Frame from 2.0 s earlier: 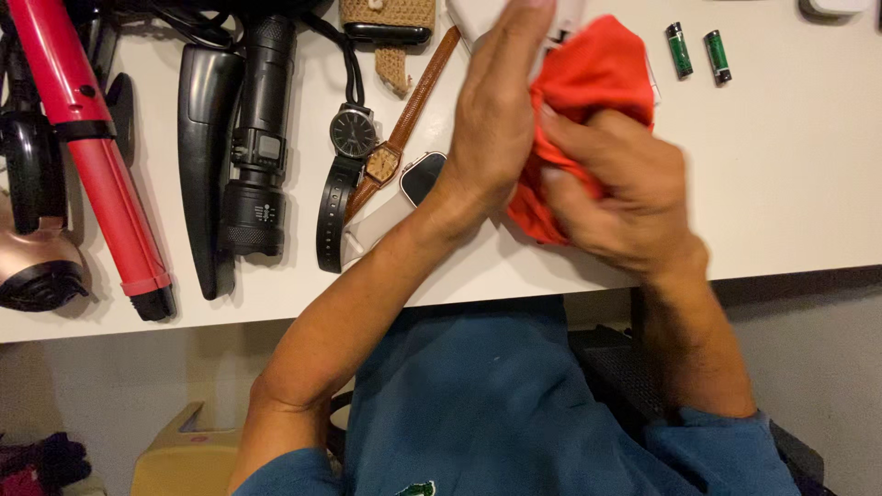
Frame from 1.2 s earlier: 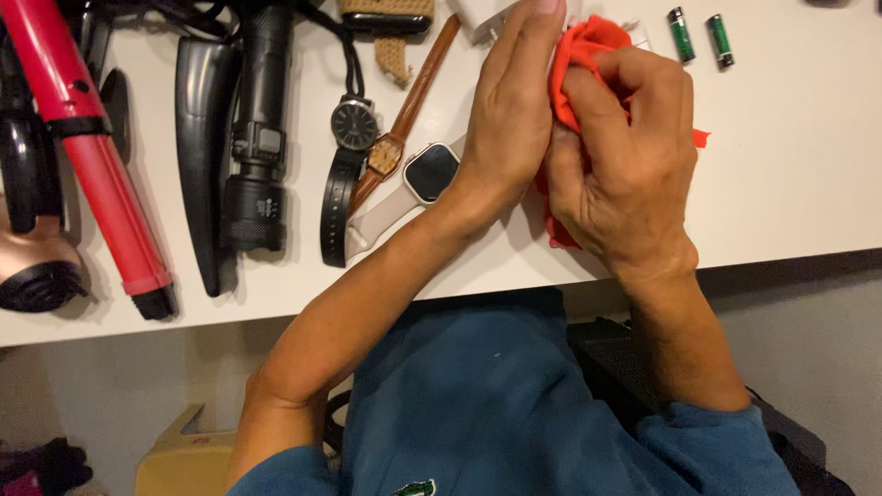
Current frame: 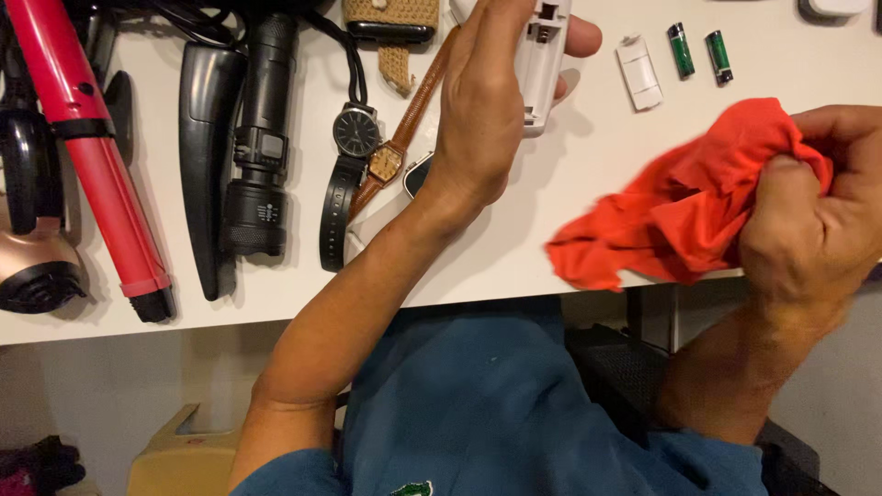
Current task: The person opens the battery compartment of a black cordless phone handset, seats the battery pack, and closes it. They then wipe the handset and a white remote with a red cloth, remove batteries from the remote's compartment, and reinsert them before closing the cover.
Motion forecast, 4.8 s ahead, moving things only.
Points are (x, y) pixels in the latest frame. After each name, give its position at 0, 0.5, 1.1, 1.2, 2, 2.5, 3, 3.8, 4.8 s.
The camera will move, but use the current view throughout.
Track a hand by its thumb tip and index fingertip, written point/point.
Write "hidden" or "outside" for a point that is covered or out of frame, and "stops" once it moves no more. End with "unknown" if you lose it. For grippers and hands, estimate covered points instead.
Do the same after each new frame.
white remote control: (547, 28) (573, 39) (578, 39) (578, 34) (548, 6) (554, 11) (550, 11) outside outside
red cloth: (685, 200) (656, 237) stops
green battery: (679, 50) (679, 50) (701, 25) (709, 2) (613, 15) (606, 36) (618, 8) (522, 102) (503, 89)
left hand: outside/(569, 19) (558, 21)/(589, 44) (550, 15)/(595, 60) (551, 9)/(596, 56) (520, 1)/(567, 21) (531, 2)/(569, 27) (527, 1)/(571, 19) outside/(569, 19) outside/(547, 4)
right hand: (745, 168)/(746, 147) (748, 97)/(752, 76) (700, 50)/(714, 48) (709, 51)/(720, 47) (612, 42)/(630, 1) (614, 54)/outside (624, 31)/outside (534, 120)/(546, 120) (523, 130)/(522, 115)

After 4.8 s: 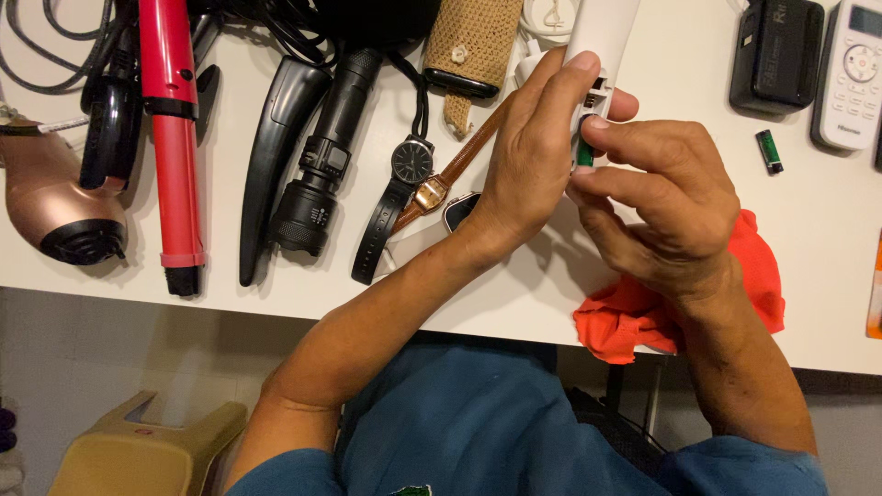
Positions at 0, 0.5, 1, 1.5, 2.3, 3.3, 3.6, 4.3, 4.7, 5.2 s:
white remote control: (601, 69) (604, 67) (597, 73) (607, 88) (619, 114) (638, 119) (640, 121) (638, 128) (658, 145) (631, 126)
red cloth: (655, 309) (655, 309) (655, 309) (655, 309) (655, 309) (655, 309) (655, 309) (698, 245) (645, 250) (651, 229)
green battery: (586, 149) (591, 125) (587, 124) (593, 144) (599, 166) (621, 159) (622, 158) (620, 165) (628, 187) (620, 179)
green battery: (769, 152) (769, 152) (769, 152) (769, 152) (769, 152) (661, 157) (661, 153) (660, 162) (666, 189) (657, 168)
left hand: (574, 65)/(613, 86) (579, 69)/(605, 96) (586, 75)/(607, 77) (584, 74)/(626, 98) (602, 99)/(620, 133) (672, 161)/(655, 139) (670, 160)/(662, 123) (661, 172)/(657, 133) (667, 193)/(665, 168) (648, 172)/(648, 131)
right hand: (576, 183)/(585, 172) (576, 168)/(589, 143) (569, 167)/(587, 144) (678, 152)/(684, 138) (767, 191)/(791, 178) (657, 176)/(667, 193) (653, 176)/(666, 187) (756, 245)/(767, 241) (682, 209)/(703, 177) (705, 205)/(718, 207)

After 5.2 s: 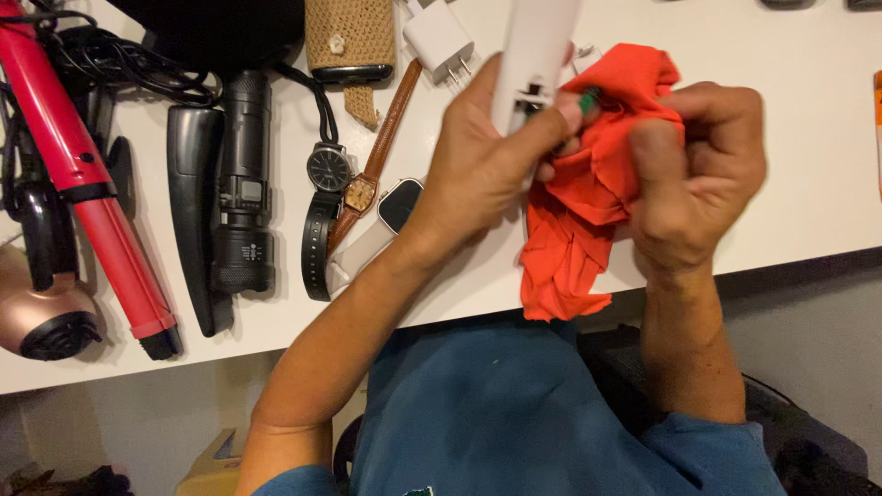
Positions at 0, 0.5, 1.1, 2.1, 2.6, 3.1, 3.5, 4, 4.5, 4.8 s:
white remote control: (535, 69) (542, 83) (568, 87) (540, 66) (496, 40) (454, 10) outside outside (437, 7) outside
red cloth: (593, 172) (566, 213) (575, 213) (609, 212) stops
green battery: (542, 129) (535, 124) (543, 147) (531, 115) hidden hidden hidden hidden (452, 86) (451, 78)
green battery: (586, 103) (587, 118) (590, 134) (591, 91) (559, 99) (512, 28) outside outside outside (555, 12)
left hand: (564, 114)/(559, 68) (565, 115)/(569, 82) (578, 131)/(579, 92) (569, 103)/(565, 59) (532, 71)/(525, 16) (500, 36)/outside (481, 21)/outside (469, 30)/(479, 1) outside outside
right hand: (640, 130)/(658, 128) (560, 157)/(598, 115) (588, 138)/(606, 123) (561, 149)/(590, 107) (539, 116)/(539, 63) (546, 42)/outside outside outside outside (537, 3)/outside

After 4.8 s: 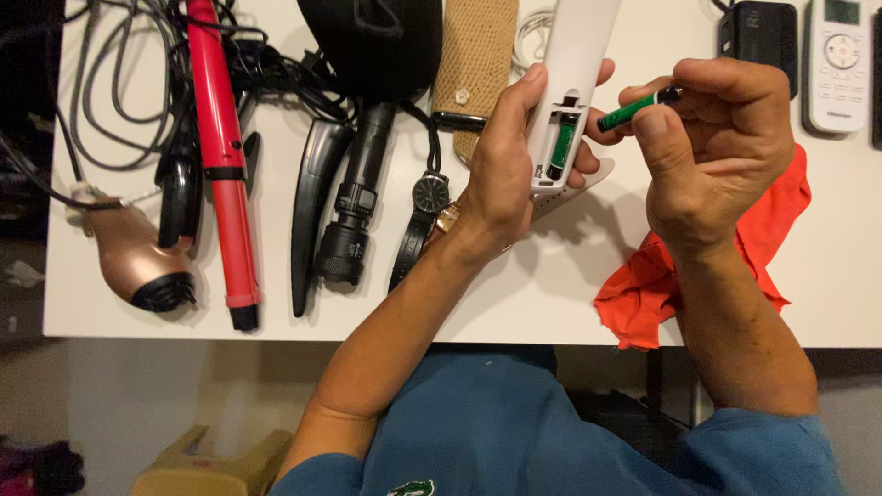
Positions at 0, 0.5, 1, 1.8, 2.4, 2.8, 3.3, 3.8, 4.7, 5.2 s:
white remote control: (572, 85) (579, 96) (580, 92) (588, 99) (635, 123) (605, 114) (600, 95) (560, 72) (569, 82) (566, 83)
green battery: (561, 146) hidden hidden (581, 156) (628, 193) (599, 165) (592, 148) hidden hidden hidden
green battery: (637, 109) (568, 146) (558, 156) (567, 154) (577, 159) (584, 163) (578, 146) (548, 140) hidden hidden
white battery cover: hidden hidden hidden hidden hidden (685, 155) (661, 121) (575, 137) (570, 130) (568, 131)
left hand: (526, 74)/(605, 67) (539, 91)/(608, 83) (534, 92)/(600, 80) (556, 95)/(618, 91) (642, 137)/(648, 98) (576, 102)/(628, 109) (563, 88)/(612, 96) (533, 85)/(573, 72) (549, 84)/(576, 77) (547, 89)/(578, 72)
right hand: (650, 109)/(684, 84) (572, 146)/(598, 116) (566, 148)/(575, 121) (617, 142)/(623, 115) (674, 144)/(703, 117) (673, 147)/(690, 124) (668, 128)/(679, 115) (576, 152)/(573, 151) (582, 150)/(569, 132) (574, 167)/(566, 127)

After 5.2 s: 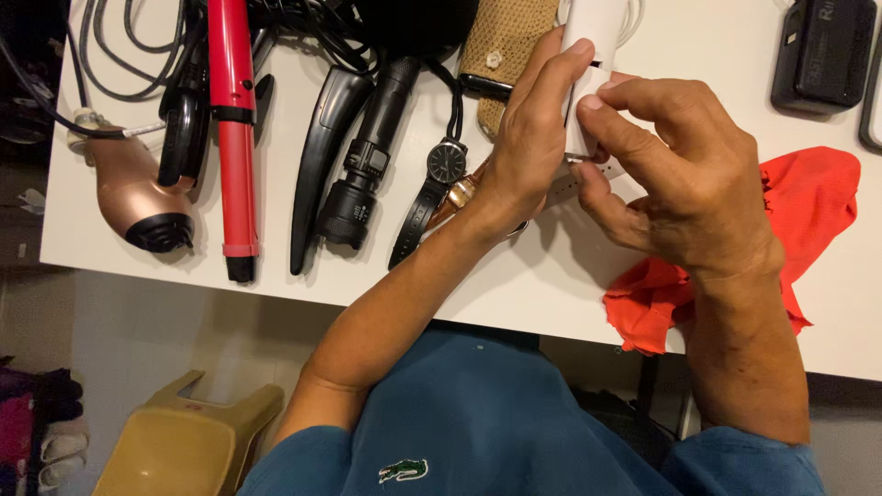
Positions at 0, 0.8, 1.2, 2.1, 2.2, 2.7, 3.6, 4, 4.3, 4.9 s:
white remote control: (593, 58) (589, 42) (596, 49) (623, 68) (625, 70) (644, 69) (632, 51) (617, 45) (608, 58) (593, 50)
green battery: hidden hidden hidden (606, 130) (605, 134) (609, 139) (592, 118) (586, 106) hidden hidden
green battery: hidden hidden (578, 119) (595, 127) (594, 131) (601, 136) (581, 114) (574, 105) (573, 98) (570, 87)
white battery cover: (586, 110) (581, 97) (606, 98) (658, 64) (659, 70) (667, 108) (658, 98) (602, 117) (578, 130) (570, 100)
left hand: (570, 61)/(607, 47) (556, 48)/(608, 36) (573, 54)/(617, 35) (598, 58)/(639, 36) (594, 57)/(640, 27) (613, 69)/(644, 45) (596, 40)/(637, 45) (581, 28)/(624, 39) (571, 49)/(597, 38) (573, 61)/(588, 16)
right hand: (587, 153)/(584, 104) (582, 158)/(575, 133) (613, 149)/(606, 121) (661, 106)/(697, 54) (680, 100)/(697, 58) (721, 101)/(699, 90) (717, 82)/(692, 74) (645, 95)/(621, 92) (625, 113)/(594, 109) (579, 99)/(606, 47)

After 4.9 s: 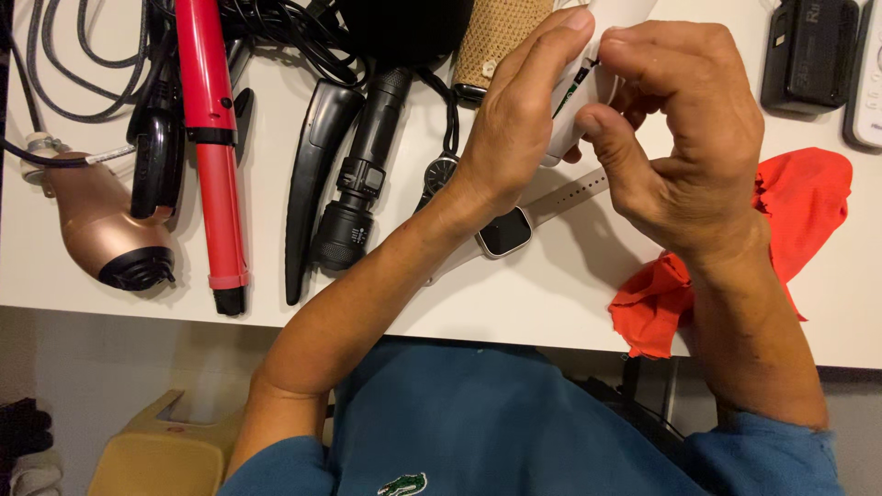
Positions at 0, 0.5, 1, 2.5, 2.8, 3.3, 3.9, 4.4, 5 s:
white remote control: (594, 55) (600, 43) (606, 35) (646, 46) (628, 71) (664, 100) (685, 132) (652, 175) (682, 160)
red cloth: (675, 282) (675, 282) (675, 282) (675, 282) (675, 282) (755, 244) (663, 222) (711, 154) (742, 184)
green battery: (569, 94) (570, 84) (575, 75) hidden hidden hidden hidden hidden hidden
white battery cover: (576, 113) (580, 102) (586, 100) (601, 124) (592, 137) (617, 157) (623, 187) (629, 211) (637, 222)
left hand: (574, 68)/(588, 18) (557, 39)/(587, 15) (563, 46)/(591, 25) (589, 35)/(648, 58) (584, 45)/(644, 82) (633, 83)/(656, 121) (623, 145)/(630, 100) (637, 127)/(661, 176) (649, 136)/(667, 196)
right hand: (585, 111)/(615, 58) (588, 117)/(628, 55) (588, 118)/(641, 54) (663, 66)/outside (672, 132)/(711, 84) (688, 299)/(704, 292) (663, 216)/(736, 177) (728, 81)/(803, 55) (756, 81)/(813, 40)

